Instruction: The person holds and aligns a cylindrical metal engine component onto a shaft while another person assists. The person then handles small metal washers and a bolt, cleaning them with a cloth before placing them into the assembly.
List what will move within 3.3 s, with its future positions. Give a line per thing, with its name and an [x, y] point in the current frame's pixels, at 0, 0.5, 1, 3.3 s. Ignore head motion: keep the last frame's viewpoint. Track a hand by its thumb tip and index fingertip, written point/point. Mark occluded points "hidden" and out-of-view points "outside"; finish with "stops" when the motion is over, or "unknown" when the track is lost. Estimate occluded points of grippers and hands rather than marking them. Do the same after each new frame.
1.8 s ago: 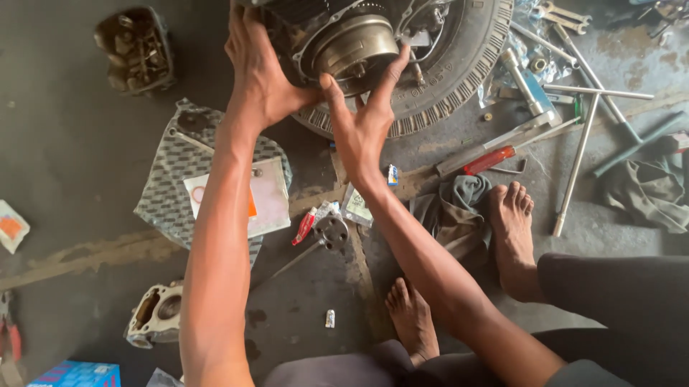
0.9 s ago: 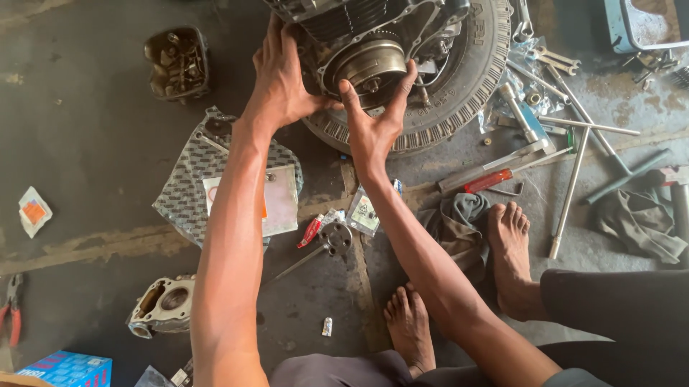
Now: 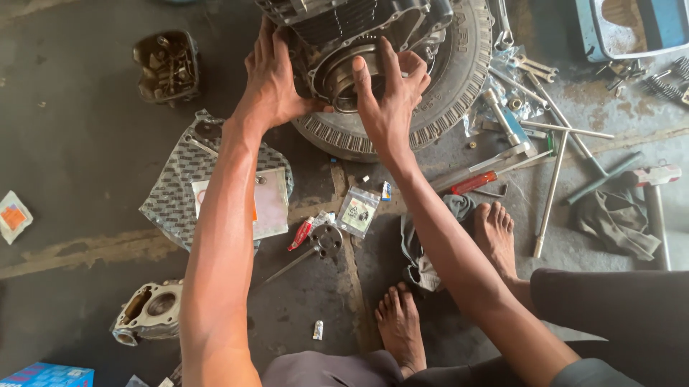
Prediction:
cylindrical metal flywheel rotor: [349, 75] [355, 77] [359, 96] [359, 96]
left hand: [329, 112]/[279, 17] [329, 116]/[280, 22] [329, 115]/[282, 24] [281, 150]/[247, 101]
right hand: [357, 67]/[385, 41] [373, 67]/[388, 48] [396, 72]/[396, 53] [406, 173]/[413, 153]

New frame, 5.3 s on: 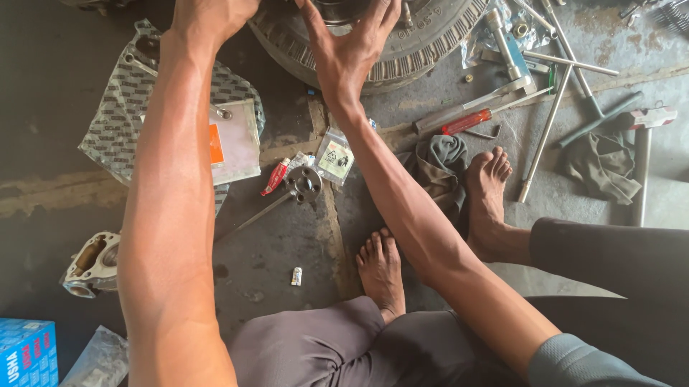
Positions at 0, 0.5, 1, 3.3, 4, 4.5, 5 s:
holed metal disc tool with long rod: [303, 185] [303, 185] [303, 185] [303, 185] [300, 201] [304, 229] [304, 243]
right hand: [306, 6]/outside [311, 4]/outside [373, 81]/[425, 48] [419, 194]/[421, 184] [309, 222]/[295, 173] [305, 224]/[301, 202] [302, 236]/[303, 217]

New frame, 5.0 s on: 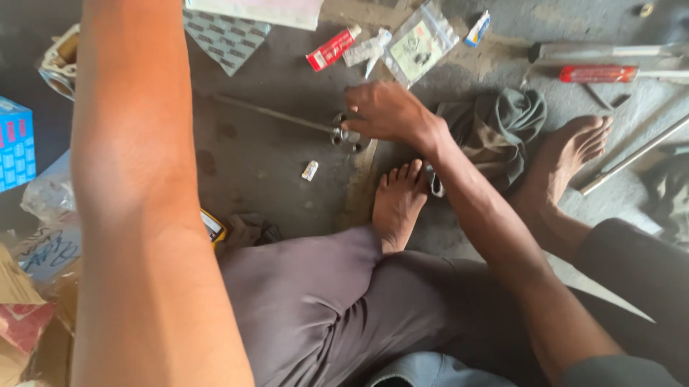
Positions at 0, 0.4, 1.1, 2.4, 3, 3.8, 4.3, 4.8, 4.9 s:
grey-green cleaning cloth: [495, 131] [495, 131] [495, 131] [530, 140] [502, 135] [493, 122] [514, 121] [502, 133] [510, 129]
flat metal washer: hidden hidden hidden hidden hidden [573, 159] [549, 112] hidden hidden
metal flange nut: hidden hidden hidden hidden hidden [590, 122] [565, 130] [541, 137] [546, 129]
holed metal disc tool with long rod: [347, 133] [373, 143] stops
left hand: [191, 11]/[184, 9] outside/[168, 5] [499, 135]/[527, 134] [521, 98]/[539, 84] [501, 90]/[511, 77] [493, 90]/[494, 91] [520, 109]/[530, 92] [500, 117]/[486, 130] [514, 117]/[505, 120]
right hand: [346, 125]/[355, 105] [396, 105]/[401, 85] [560, 155]/[583, 125] unknown

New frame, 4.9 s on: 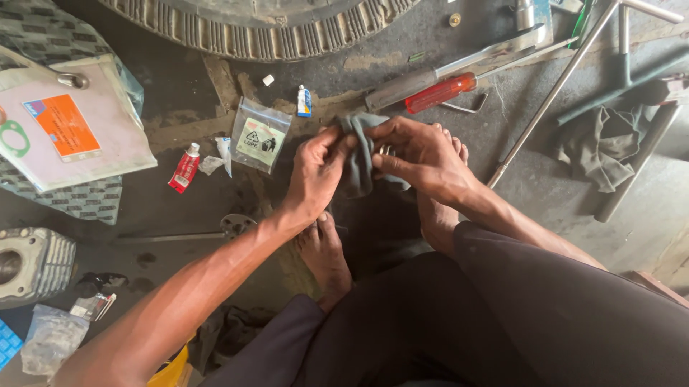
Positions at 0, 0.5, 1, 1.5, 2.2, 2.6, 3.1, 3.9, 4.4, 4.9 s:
grey-green cleaning cloth: [362, 154] [367, 151] [373, 140] [376, 147] [377, 153] [375, 150] [380, 159] [381, 154] [383, 148] [383, 156]
metal flange nut: [385, 151] [394, 145] [397, 143] [406, 146] [410, 143] [413, 141] [410, 148] [412, 142] hidden hidden
left hand: [358, 144]/[357, 143] [368, 142]/[368, 142] [360, 157]/[357, 108] [381, 137]/[366, 134] [376, 146]/[373, 144] [367, 152]/[377, 145] [374, 153]/[375, 151] [373, 149]/[372, 146] [375, 136]/[377, 128] [374, 151]/[380, 151]
right hand: [378, 161]/[369, 141] [381, 158]/[376, 146] [385, 152]/[385, 144] [392, 155]/[397, 145] [400, 150]/[390, 136] [395, 151]/[392, 136] [400, 162]/[392, 143] [400, 152]/[399, 147] [401, 133]/[396, 134] [399, 148]/[398, 141]

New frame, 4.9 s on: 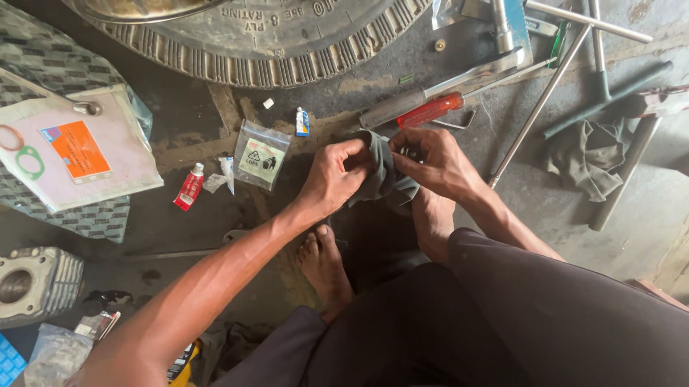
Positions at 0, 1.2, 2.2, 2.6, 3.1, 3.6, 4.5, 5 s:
grey-green cleaning cloth: [379, 168] [367, 159] [354, 177] stops
flat metal washer: hidden [395, 164] outside outside outside hidden hidden hidden
metal flange nut: hidden [428, 153] hidden hidden hidden hidden hidden [433, 124]
left hand: [370, 164]/[376, 163] [352, 157]/[367, 146] outside outside outside outside outside [273, 19]/outside
right hand: [394, 160]/[393, 153] [409, 159]/[421, 145] [357, 109]/[354, 108] [361, 114]/[357, 115] [359, 112]/[352, 116] [354, 108]/[349, 114] [365, 105]/[358, 111] [443, 126]/[434, 105]

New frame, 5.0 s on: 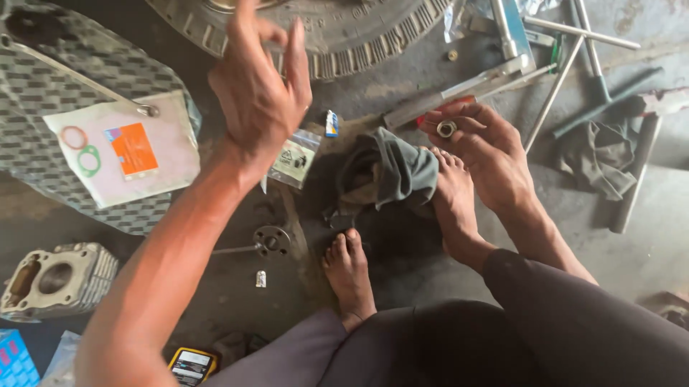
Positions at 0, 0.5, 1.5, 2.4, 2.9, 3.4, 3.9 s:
grey-green cleaning cloth: [388, 172] [396, 171] [379, 173] [374, 171] [392, 157] [393, 194] [393, 194]
metal flange nut: [446, 129] [423, 155] [400, 163] [411, 158] [431, 158] [459, 159] hidden
left hand: [304, 36]/[274, 18] [382, 146]/[374, 144] [392, 185]/[398, 174] [402, 195]/[405, 161] [378, 169]/[398, 147] [367, 232]/[351, 205] [252, 74]/[218, 61]
right hand: [456, 131]/[446, 112] [427, 168]/[424, 146] [404, 174]/[408, 156] [409, 168]/[410, 152] [411, 176]/[406, 163] [482, 159]/[459, 153] [367, 83]/[370, 83]

